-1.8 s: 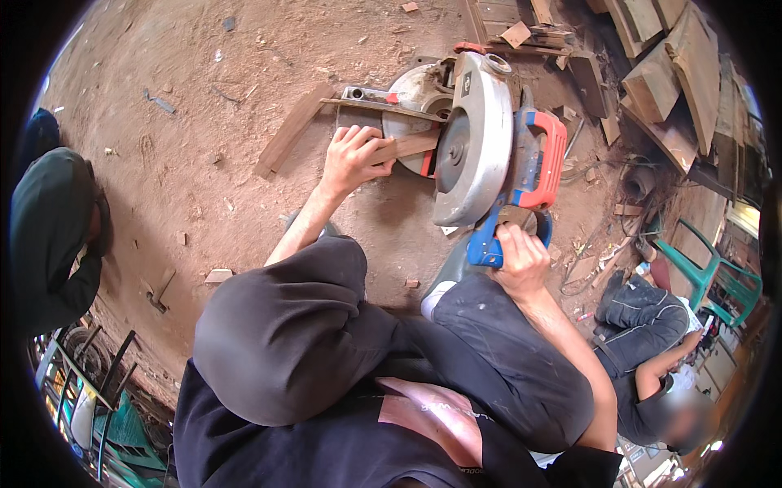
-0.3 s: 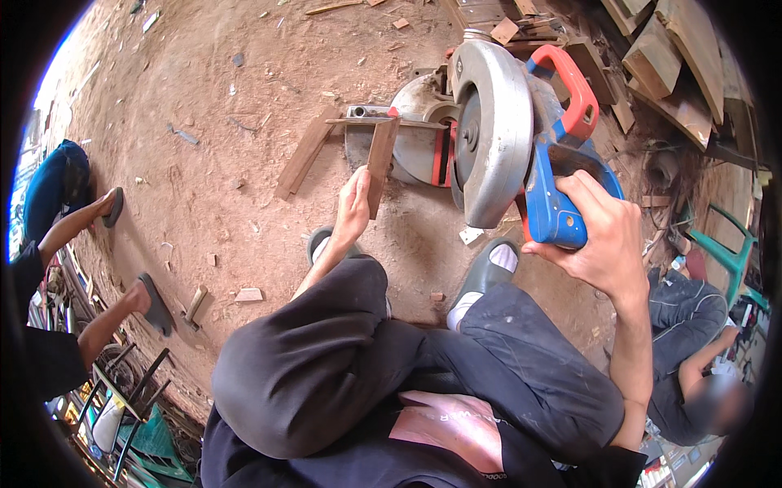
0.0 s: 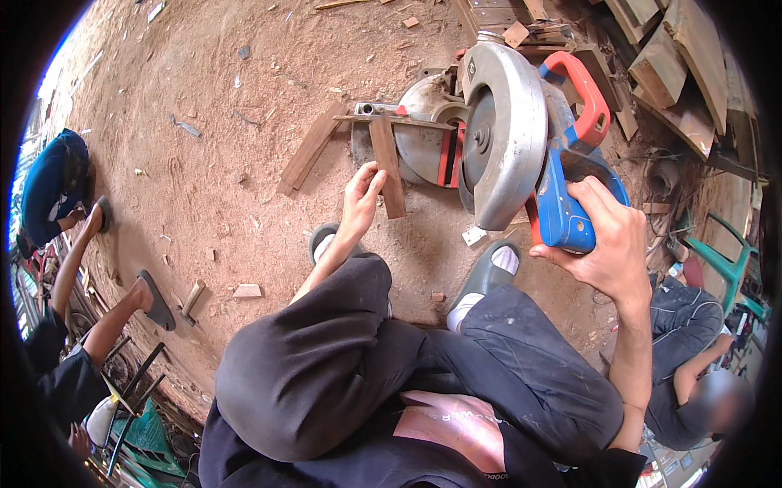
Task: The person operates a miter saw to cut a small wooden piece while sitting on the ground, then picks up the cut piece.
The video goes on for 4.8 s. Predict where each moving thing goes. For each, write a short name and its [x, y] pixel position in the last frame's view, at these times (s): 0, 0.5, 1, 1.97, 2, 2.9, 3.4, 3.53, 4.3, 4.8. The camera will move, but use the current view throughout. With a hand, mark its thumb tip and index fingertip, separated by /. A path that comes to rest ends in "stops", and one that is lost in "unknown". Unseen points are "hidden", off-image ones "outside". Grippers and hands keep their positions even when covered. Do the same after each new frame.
miter saw with silver guard and blue handle: [518, 138] [521, 138] [519, 137] [518, 140] [519, 141] [507, 151] [510, 149] [510, 150] [505, 156] [504, 156]
short brown wooden slat: [387, 166] [387, 166] [394, 163] [417, 156] stops
left hand: [383, 174]/[387, 166] [391, 174]/[384, 162] [394, 182]/[384, 169] [423, 166]/[414, 148] [423, 166]/[414, 147] [422, 164]/[408, 152] stops
right hand: [535, 254]/[567, 192] [539, 253]/[569, 191] [536, 253]/[568, 193] [526, 254]/[566, 210] [527, 254]/[566, 211] [515, 256]/[539, 229] [517, 255]/[549, 221] [521, 257]/[552, 222] [514, 253]/[534, 231] [511, 251]/[533, 230]

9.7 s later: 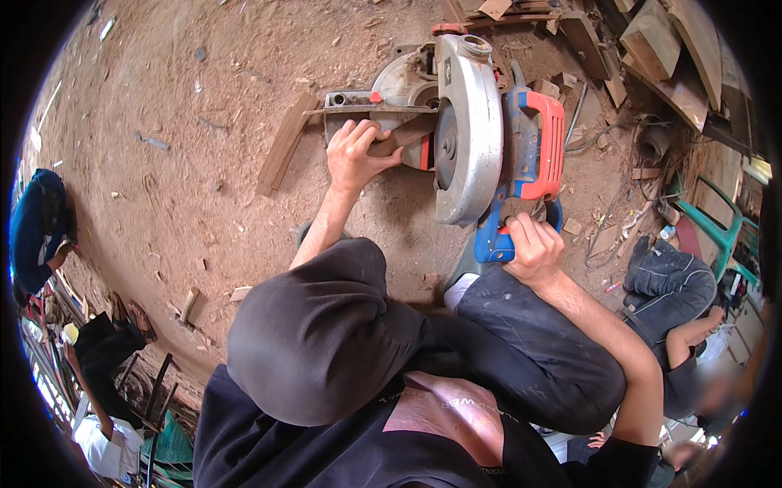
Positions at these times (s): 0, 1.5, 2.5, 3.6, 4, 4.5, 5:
right hand: [500, 239]/[510, 223] [502, 237]/[505, 223] [500, 234]/[502, 223] [499, 233]/[499, 221] stops

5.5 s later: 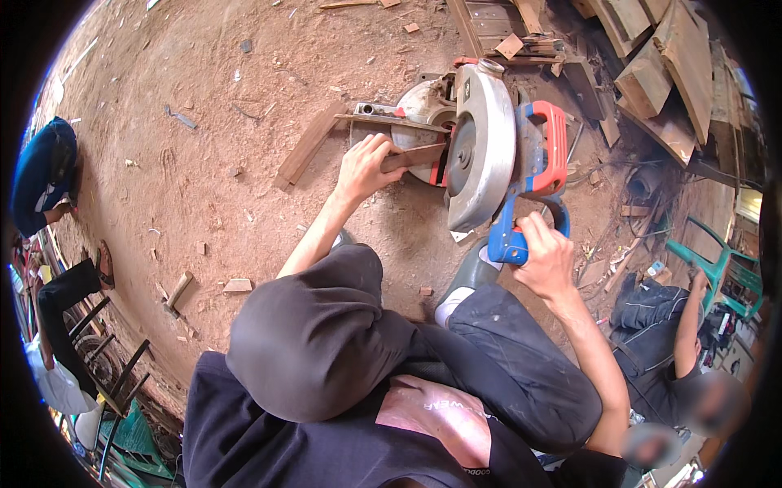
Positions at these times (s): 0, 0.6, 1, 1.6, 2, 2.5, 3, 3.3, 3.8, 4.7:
miter saw with silver guard and blue handle: [492, 154] [504, 148] [503, 148] [510, 140] stops
short brown wooden slat: [398, 160] [395, 157] [387, 160] [370, 157] [370, 158] [372, 155] [370, 155] [372, 155] [368, 175] [369, 197]
left hand: [402, 168]/[397, 153] [386, 174]/[406, 154] [408, 172]/[424, 153] [397, 168]/[405, 158] [406, 170]/[406, 157] [414, 174]/[418, 168] [406, 171]/[413, 158] [402, 176]/[418, 161] [382, 158]/[386, 149] [396, 198]/[395, 201]
right hand: [518, 250]/[520, 226] [536, 244]/[548, 211] [536, 244]/[547, 208] [551, 238]/[564, 188] [556, 230]/[579, 168] [547, 231]/[574, 174] stops

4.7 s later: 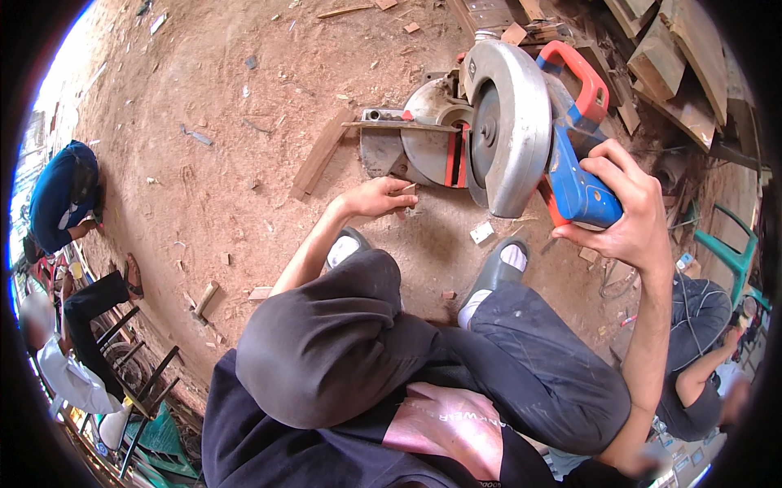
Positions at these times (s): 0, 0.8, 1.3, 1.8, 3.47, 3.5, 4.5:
short brown wooden slat: [386, 203] [399, 225] [400, 220] [364, 154] [322, 105] stops
short brown wooden slat: [320, 154] [320, 154] [320, 154] hidden [321, 157] [323, 154] [397, 162]
left hand: [414, 202]/[414, 205] [423, 216]/[427, 222] [421, 209]/[422, 210] [366, 174]/[367, 143] [308, 161]/[325, 147] [309, 162]/[327, 147] [400, 178]/[395, 171]

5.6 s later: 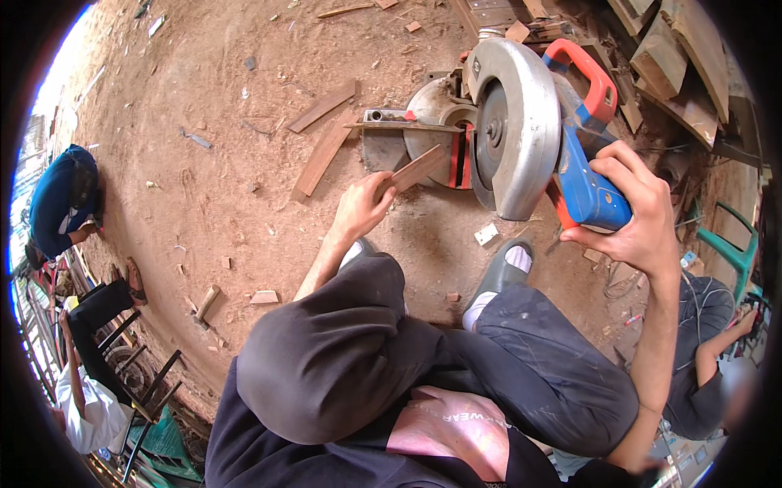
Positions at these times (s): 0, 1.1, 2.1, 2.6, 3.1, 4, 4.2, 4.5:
miter saw with silver guard and blue handle: [527, 132] [528, 132] [530, 134] [526, 138] [512, 153] stops
short brown wooden slat: [406, 176] [388, 171] [426, 157] stops
left hand: [392, 187]/[391, 174] [389, 172]/[387, 167] [425, 171]/[426, 148] [429, 168]/[426, 150] [434, 169]/[428, 152] stops
right hand: [566, 237]/[593, 172] [567, 235]/[594, 169] [569, 241]/[588, 193] [557, 254]/[581, 210] [533, 253]/[544, 232] [529, 251]/[537, 235] stops

